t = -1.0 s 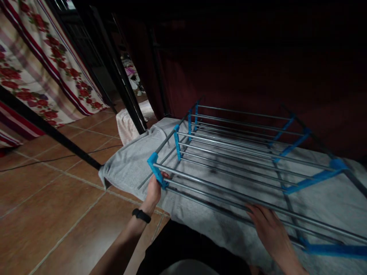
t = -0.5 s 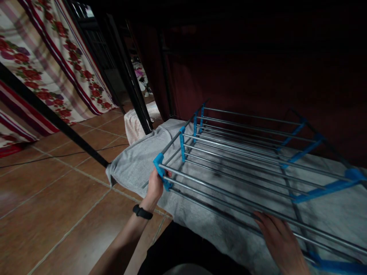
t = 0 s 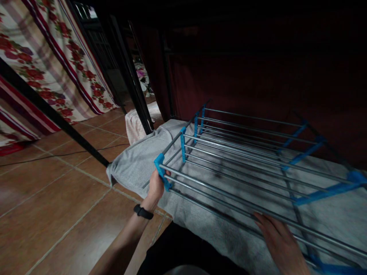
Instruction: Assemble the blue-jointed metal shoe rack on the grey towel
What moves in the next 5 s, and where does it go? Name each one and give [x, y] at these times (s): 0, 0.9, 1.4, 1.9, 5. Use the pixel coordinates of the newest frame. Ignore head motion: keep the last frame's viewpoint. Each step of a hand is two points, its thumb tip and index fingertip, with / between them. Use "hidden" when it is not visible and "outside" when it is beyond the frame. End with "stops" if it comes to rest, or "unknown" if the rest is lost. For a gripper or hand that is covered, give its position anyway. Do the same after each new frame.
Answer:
metal shoe rack with blue joints: [238, 168] [239, 168] [238, 159] [246, 157] [252, 156]
silver metal rod: [232, 205] [228, 206] [233, 205] [239, 201] [246, 201]
left hand: [162, 168]/[164, 174] [153, 169]/[159, 168] [272, 250]/[290, 237] outside/[361, 274] outside/[345, 252]
right hand: [261, 227]/[252, 217] [255, 222]/[250, 212] [245, 214]/[244, 210] [254, 220]/[246, 206] unknown

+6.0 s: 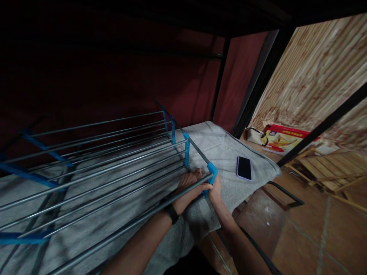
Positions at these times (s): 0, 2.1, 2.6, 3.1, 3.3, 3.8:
metal shoe rack with blue joints: [126, 172] [117, 170] [117, 169] [108, 183] [110, 184] [110, 185]
silver metal rod: [149, 215] [140, 227] [140, 221] [118, 240] [122, 241] [130, 233]
left hand: [211, 187]/[204, 177] [187, 194]/[190, 196] [183, 195]/[187, 194] [159, 220]/[170, 203] [133, 242]/[148, 218] [163, 211]/[169, 202]
right hand: [212, 175]/[211, 175] [224, 169]/[212, 174] [223, 167]/[213, 173] [224, 171]/[213, 172] [217, 183]/[216, 179] [209, 181]/[208, 178]

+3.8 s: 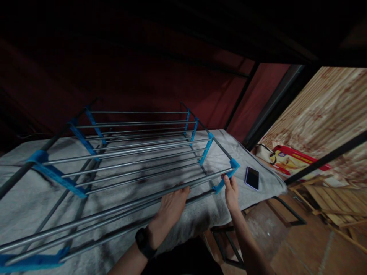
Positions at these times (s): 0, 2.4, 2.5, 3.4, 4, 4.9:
metal shoe rack with blue joints: [146, 162] [153, 166] [153, 166] [152, 159] [152, 158] [145, 163]
silver metal rod: [158, 203] [159, 206] [157, 208] [165, 212] [168, 209] [151, 215]
left hand: [185, 193]/[189, 188] [179, 199]/[178, 203] [175, 203]/[175, 206] [167, 214]/[170, 207] [167, 213]/[171, 208] [172, 206]/[174, 204]

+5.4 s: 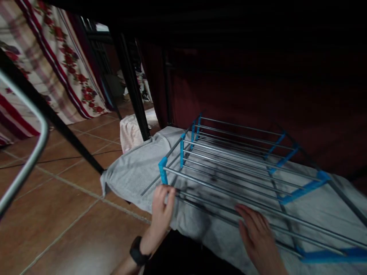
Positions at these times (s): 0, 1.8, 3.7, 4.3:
metal shoe rack with blue joints: [229, 168] [204, 147] [221, 164] [222, 166]
silver metal rod: [227, 211] hidden [222, 196] [222, 199]
left hand: [174, 190]/[177, 193] [165, 160]/[165, 180] [166, 155]/[174, 167] [166, 156]/[174, 168]

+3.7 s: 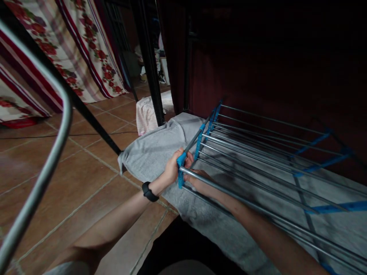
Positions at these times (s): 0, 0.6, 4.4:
metal shoe rack with blue joints: [247, 167] [247, 169] [241, 161]
right hand: [185, 176]/[184, 181] [184, 177]/[183, 179] [227, 128]/[225, 127]

